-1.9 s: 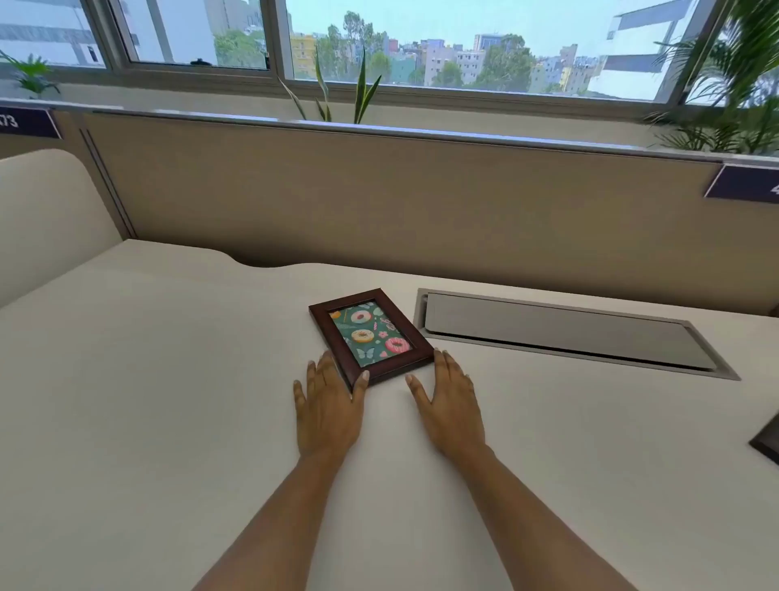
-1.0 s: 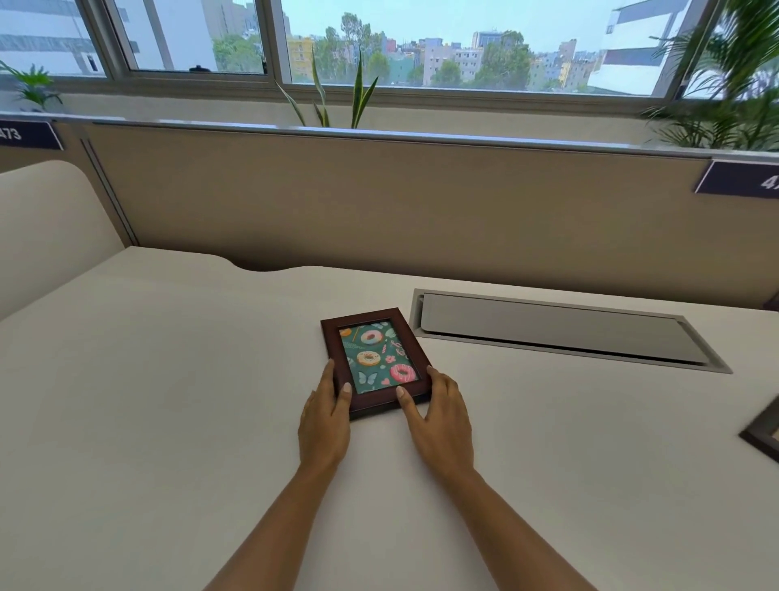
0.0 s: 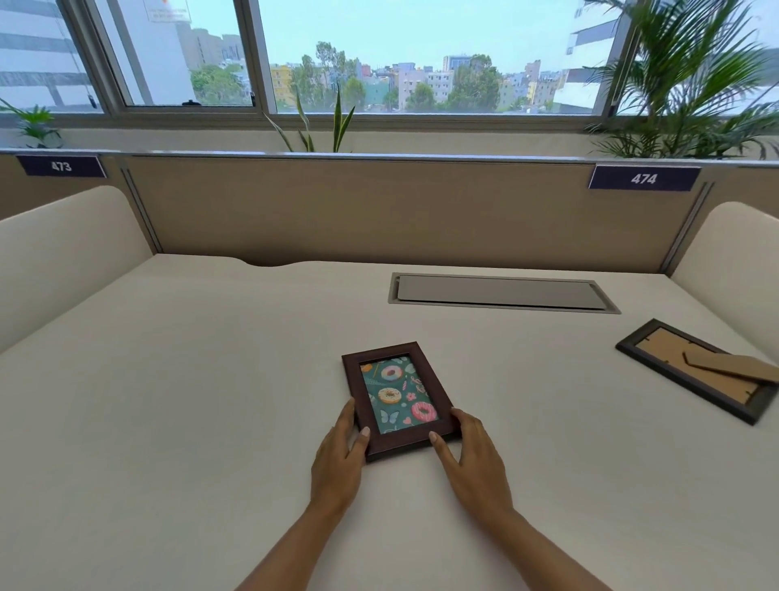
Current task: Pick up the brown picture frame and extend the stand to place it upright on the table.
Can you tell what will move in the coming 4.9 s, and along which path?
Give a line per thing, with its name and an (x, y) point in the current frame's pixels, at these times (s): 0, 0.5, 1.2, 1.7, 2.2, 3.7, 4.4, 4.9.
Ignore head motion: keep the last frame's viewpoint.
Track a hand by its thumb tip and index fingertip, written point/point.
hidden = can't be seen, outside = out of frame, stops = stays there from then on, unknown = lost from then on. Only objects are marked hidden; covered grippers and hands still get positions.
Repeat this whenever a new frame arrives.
brown picture frame with donut print: (398, 396) (403, 413) (401, 409) (417, 383) (388, 371) (393, 364) (393, 352) (348, 337)
left hand: (365, 427)/(355, 396) (367, 434)/(348, 405) (370, 440)/(347, 394) (390, 423)/(377, 383) (447, 392)/(405, 355) (402, 397)/(397, 394) (383, 396)/(381, 378) (349, 383)/(334, 347)
right hand: (433, 430)/(451, 405) (438, 443)/(452, 420) (433, 445)/(434, 437) (451, 423)/(455, 407) (422, 427)/(418, 408) (428, 401)/(435, 347) (424, 408)/(429, 354) (440, 429)/(451, 381)

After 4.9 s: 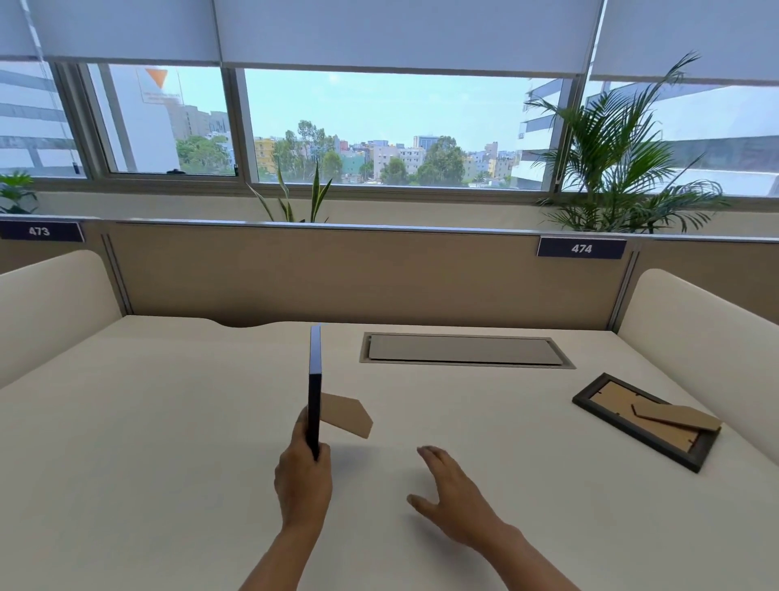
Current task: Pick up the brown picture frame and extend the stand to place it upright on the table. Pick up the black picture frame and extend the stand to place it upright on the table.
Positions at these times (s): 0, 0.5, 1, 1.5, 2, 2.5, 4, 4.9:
brown picture frame with donut print: (316, 396) (341, 387) (365, 385) (364, 379) stops
black picture frame with birthday print: (646, 419) (646, 419) (646, 419) (646, 419) (646, 419) (646, 419) (646, 419) (573, 442)
left hand: (316, 444)/(303, 407) (347, 427)/(333, 394) (407, 404)/(357, 384) (377, 434)/(353, 406) (376, 452)/(347, 421) (404, 485)/(377, 453) (597, 419)/(574, 389) (520, 462)/(505, 427)
right hand: (407, 489)/(417, 438) (381, 484)/(389, 448) (373, 447)/(370, 433) (378, 434)/(374, 420) (386, 449)/(390, 422) (412, 486)/(417, 453) (622, 424)/(658, 419) (569, 471)/(587, 448)

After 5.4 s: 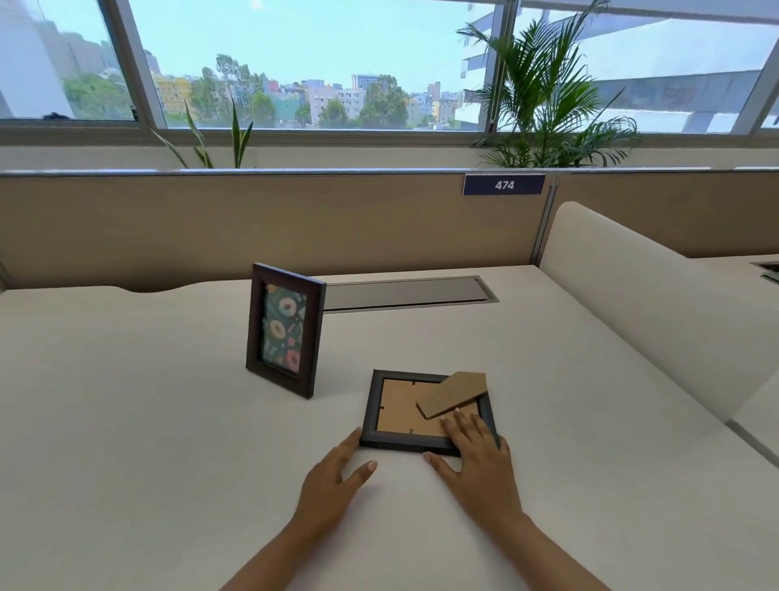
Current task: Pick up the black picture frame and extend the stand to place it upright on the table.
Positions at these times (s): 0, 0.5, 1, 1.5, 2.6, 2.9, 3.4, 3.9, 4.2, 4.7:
black picture frame with birthday print: (428, 412) (385, 440) (372, 448) (375, 431) (371, 378) (371, 378) (355, 358) (332, 366) (344, 374) (336, 367)
left hand: (374, 459)/(359, 422) (325, 491)/(308, 460) (321, 467)/(288, 449) (312, 431)/(317, 431) (323, 414)/(317, 393) (318, 412)/(316, 392) (394, 386)/(367, 349) (344, 387)/(328, 353) (341, 401)/(333, 360) (327, 393)/(310, 351)
right hand: (428, 449)/(444, 411) (381, 486)/(402, 436) (378, 490)/(408, 428) (404, 479)/(407, 424) (414, 392)/(401, 395) (412, 392)/(398, 392) (385, 395)/(383, 373) (362, 413)/(356, 382) (368, 406)/(382, 354) (377, 413)/(380, 359)

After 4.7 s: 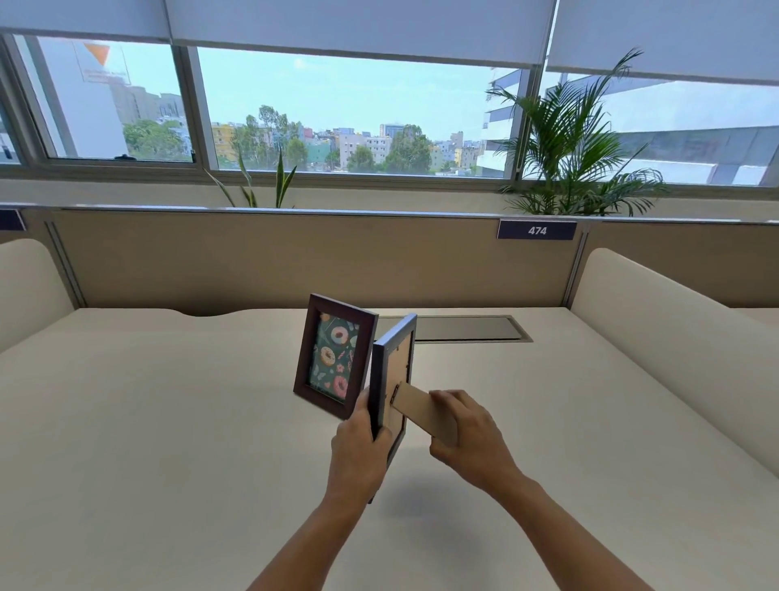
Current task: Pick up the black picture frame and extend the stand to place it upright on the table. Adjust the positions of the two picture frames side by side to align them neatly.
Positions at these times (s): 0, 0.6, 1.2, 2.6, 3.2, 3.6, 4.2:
brown picture frame with donut print: (333, 357) (333, 357) (333, 357) (333, 357) (333, 360) (336, 366) (324, 383)
black picture frame with birthday print: (392, 392) (389, 373) (429, 369) (418, 381) stops
left hand: (385, 415)/(370, 375) (390, 401)/(370, 362) (436, 399)/(426, 358) (317, 368)/(316, 360) (308, 367)/(302, 354) (312, 377)/(301, 362) (306, 416)/(294, 411)
right hand: (427, 440)/(430, 388) (394, 451)/(396, 415) (401, 435)/(403, 406) (428, 432)/(432, 409) (426, 427)/(429, 407) stops

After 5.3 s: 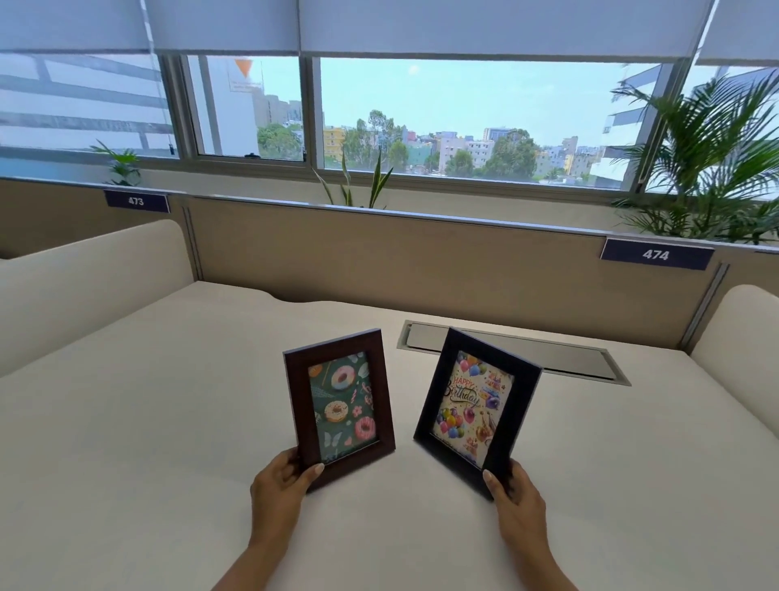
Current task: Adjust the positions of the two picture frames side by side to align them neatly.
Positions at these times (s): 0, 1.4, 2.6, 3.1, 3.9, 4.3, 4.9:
brown picture frame with donut print: (342, 407) (132, 304) (152, 289) (153, 289) (152, 289) (153, 289) (157, 285)
black picture frame with birthday print: (473, 409) (238, 305) (235, 284) stops
left hand: (322, 467)/(312, 446) (120, 343)/(108, 332) (142, 321)/(132, 311) (145, 321)/(135, 311) (147, 322)/(127, 316) (142, 323)/(128, 319) (127, 324)/(124, 314)
right hand: (485, 472)/(489, 455) (249, 338)/(255, 328) (244, 311)/(251, 305) (241, 315)/(247, 307) (240, 315)/(252, 310) (243, 314)/(251, 311) (247, 310)/(258, 304)

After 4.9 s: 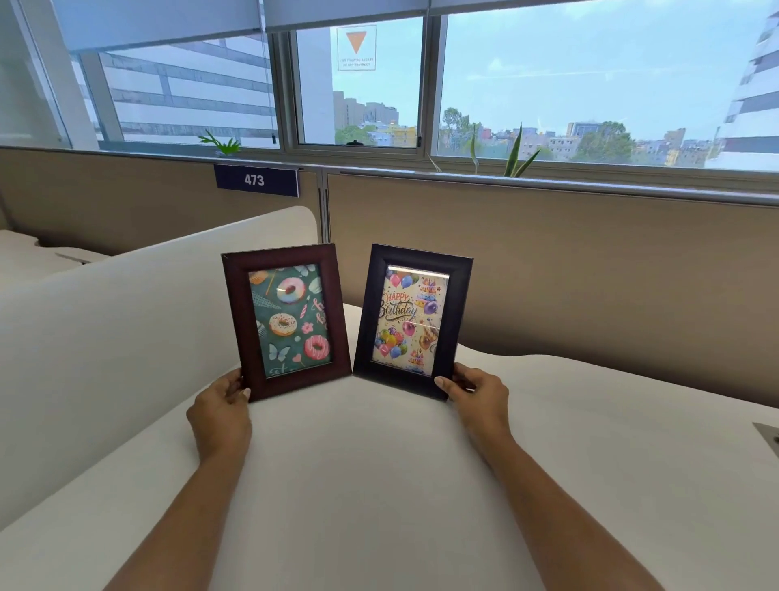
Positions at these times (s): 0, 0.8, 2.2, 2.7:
left hand: (241, 392)/(236, 369) (251, 386)/(243, 365) (256, 383)/(245, 367) (257, 383)/(246, 363)

